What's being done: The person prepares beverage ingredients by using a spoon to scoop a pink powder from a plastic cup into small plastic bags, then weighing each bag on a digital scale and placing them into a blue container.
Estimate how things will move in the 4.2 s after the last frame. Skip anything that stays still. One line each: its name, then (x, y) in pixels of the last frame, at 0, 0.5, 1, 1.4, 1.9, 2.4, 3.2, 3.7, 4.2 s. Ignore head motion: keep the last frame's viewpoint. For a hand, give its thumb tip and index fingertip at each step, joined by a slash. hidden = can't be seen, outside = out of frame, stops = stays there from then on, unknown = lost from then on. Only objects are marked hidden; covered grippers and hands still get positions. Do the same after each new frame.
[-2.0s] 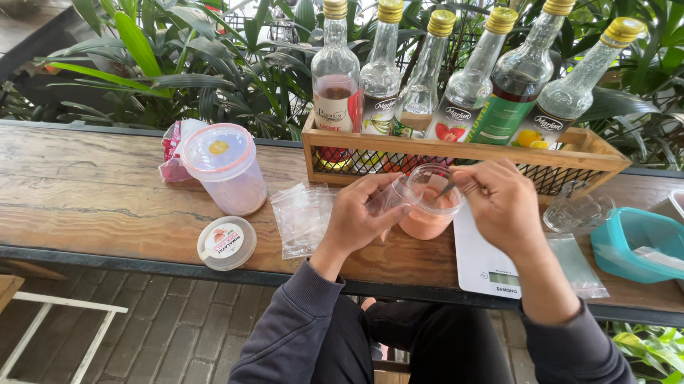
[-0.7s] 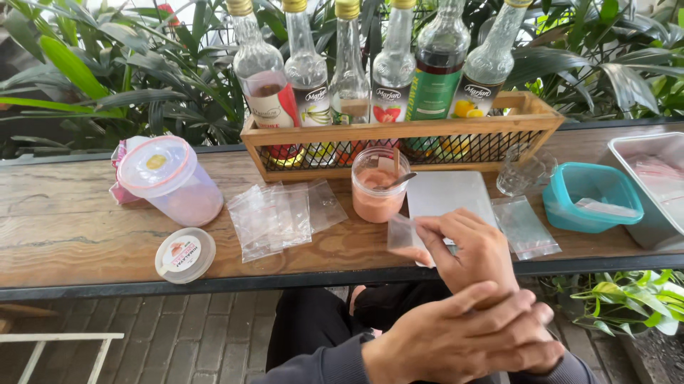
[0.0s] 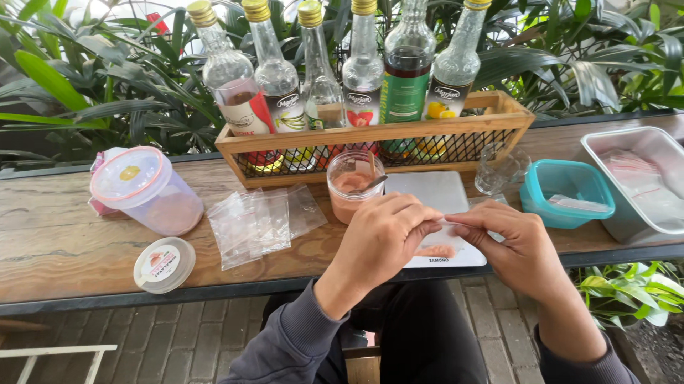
small clear zip bag: (437, 240) (447, 229) (449, 225) (449, 230) (454, 233) (446, 233) (431, 214) stops
left hand: (440, 224)/(437, 217) (442, 216)/(439, 216) (450, 214)/(443, 217) (444, 220)/(435, 219) (442, 222)/(434, 222) (423, 211)/(428, 208) (431, 231)/(431, 228) (392, 235)/(398, 228) (389, 235)/(393, 232)
right hand: (458, 231)/(447, 216) (457, 215)/(461, 219) (456, 213)/(462, 218) (470, 220)/(478, 223) (482, 224)/(494, 225) (467, 211)/(473, 212) (449, 201)/(444, 204) (516, 213)/(506, 210) (510, 215)/(500, 208)

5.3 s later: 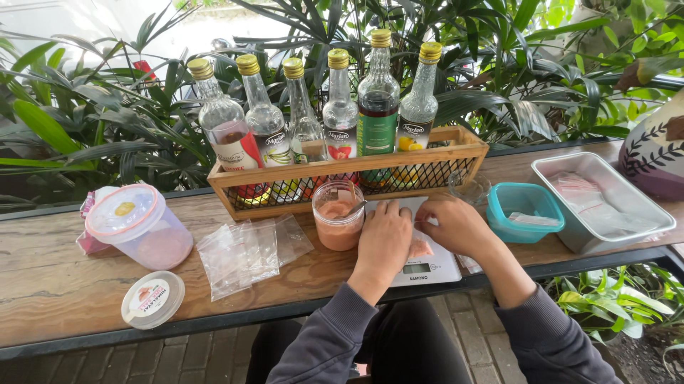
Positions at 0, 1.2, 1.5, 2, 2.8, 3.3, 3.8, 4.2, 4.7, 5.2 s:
small clear zip bag: (418, 239) (523, 198) (528, 217) (535, 219) (526, 224) stops
small clear zip bag: (243, 258) (243, 258) (243, 258) (243, 258) (243, 258) (243, 258) (248, 246) (245, 247) (250, 250) (282, 244)
left hand: (411, 237)/(402, 222) (524, 175)/(528, 180) (516, 205)/(516, 209) (533, 226)/(545, 207) (346, 264)/(346, 232) (258, 258)/(242, 250) (256, 263)/(251, 261) (240, 257)/(243, 253) (242, 246)/(248, 243) (274, 253)/(270, 231)
right hand: (420, 227)/(421, 223) (555, 188)/(548, 184) (549, 213)/(544, 209) (561, 217)/(550, 206) (379, 251)/(343, 218) (268, 273)/(266, 257) (272, 277)/(273, 260) (271, 276)/(274, 260) (274, 275)/(273, 252) (297, 246)/(299, 235)

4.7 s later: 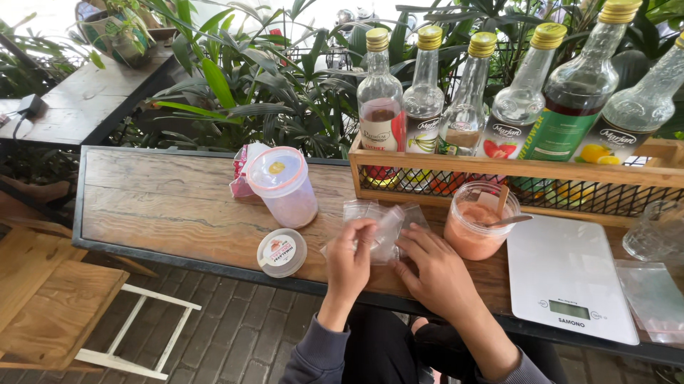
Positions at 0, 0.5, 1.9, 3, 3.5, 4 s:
small clear zip bag: (381, 234) (414, 236) (417, 259) (438, 248) (446, 241) (450, 254)
left hand: (372, 228)/(376, 225) (407, 244)/(402, 218) (417, 256)/(414, 242) (417, 241)/(418, 237) (437, 252)/(434, 224) (454, 261)/(455, 227)
right hand: (393, 263)/(397, 240) (426, 241)/(429, 229) (432, 264)/(441, 232) (457, 259)/(453, 238) (468, 248)/(463, 239) (446, 282)/(431, 251)

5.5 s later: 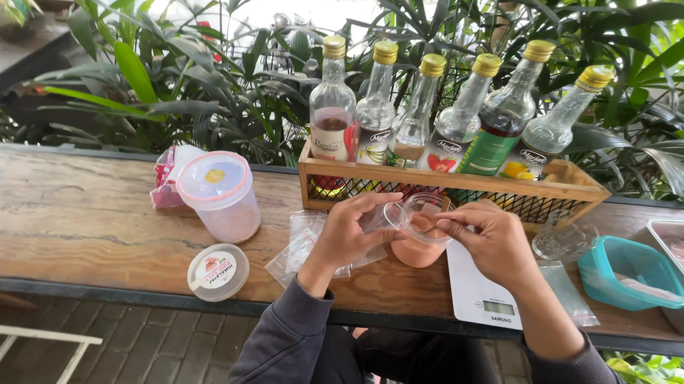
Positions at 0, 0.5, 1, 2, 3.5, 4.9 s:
small metal spoon: (434, 222) (440, 217) (458, 206) (442, 205) (453, 199) (412, 228)
right hand: (437, 220)/(437, 214) (444, 202)/(449, 200) (485, 183)/(488, 186) (454, 190)/(460, 189) (479, 188)/(483, 189) (414, 224)/(411, 220)

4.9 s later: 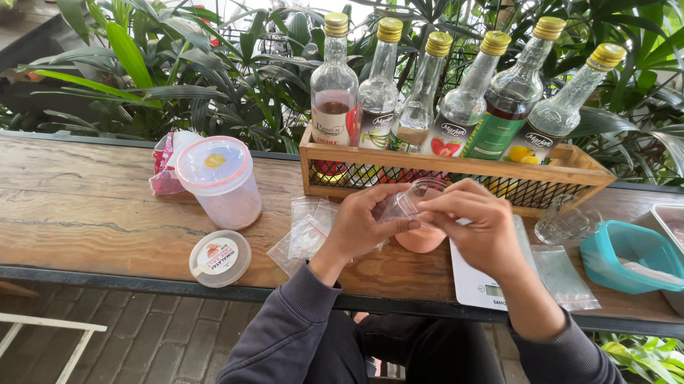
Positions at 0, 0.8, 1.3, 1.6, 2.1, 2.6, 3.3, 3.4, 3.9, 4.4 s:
small metal spoon: (418, 214) (450, 201) (430, 194) (426, 199) (442, 203) (460, 190) (458, 185) (446, 195) (452, 199) (429, 193)
right hand: (420, 210)/(417, 206) (472, 179)/(472, 182) (447, 171)/(450, 173) (442, 196)/(442, 190) (451, 187)/(452, 187) (489, 168)/(491, 167) (484, 170)/(487, 169) (462, 176)/(466, 172) (475, 177)/(475, 180) (447, 171)/(450, 172)

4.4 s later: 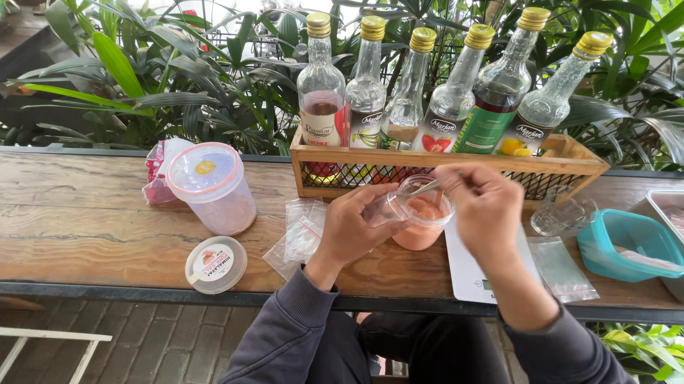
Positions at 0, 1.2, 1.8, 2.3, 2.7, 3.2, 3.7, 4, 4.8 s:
small metal spoon: (420, 191) (439, 197) (457, 188) (402, 211) (437, 194) (449, 190) (406, 210) (462, 181) (434, 207)
right hand: (437, 168)/(440, 169) (449, 177)/(453, 176) (484, 170)/(485, 172) (403, 213)/(403, 211) (445, 175)/(451, 174) (473, 168)/(473, 169) (406, 203)/(406, 201) (494, 168)/(492, 164) (436, 187)/(451, 172)

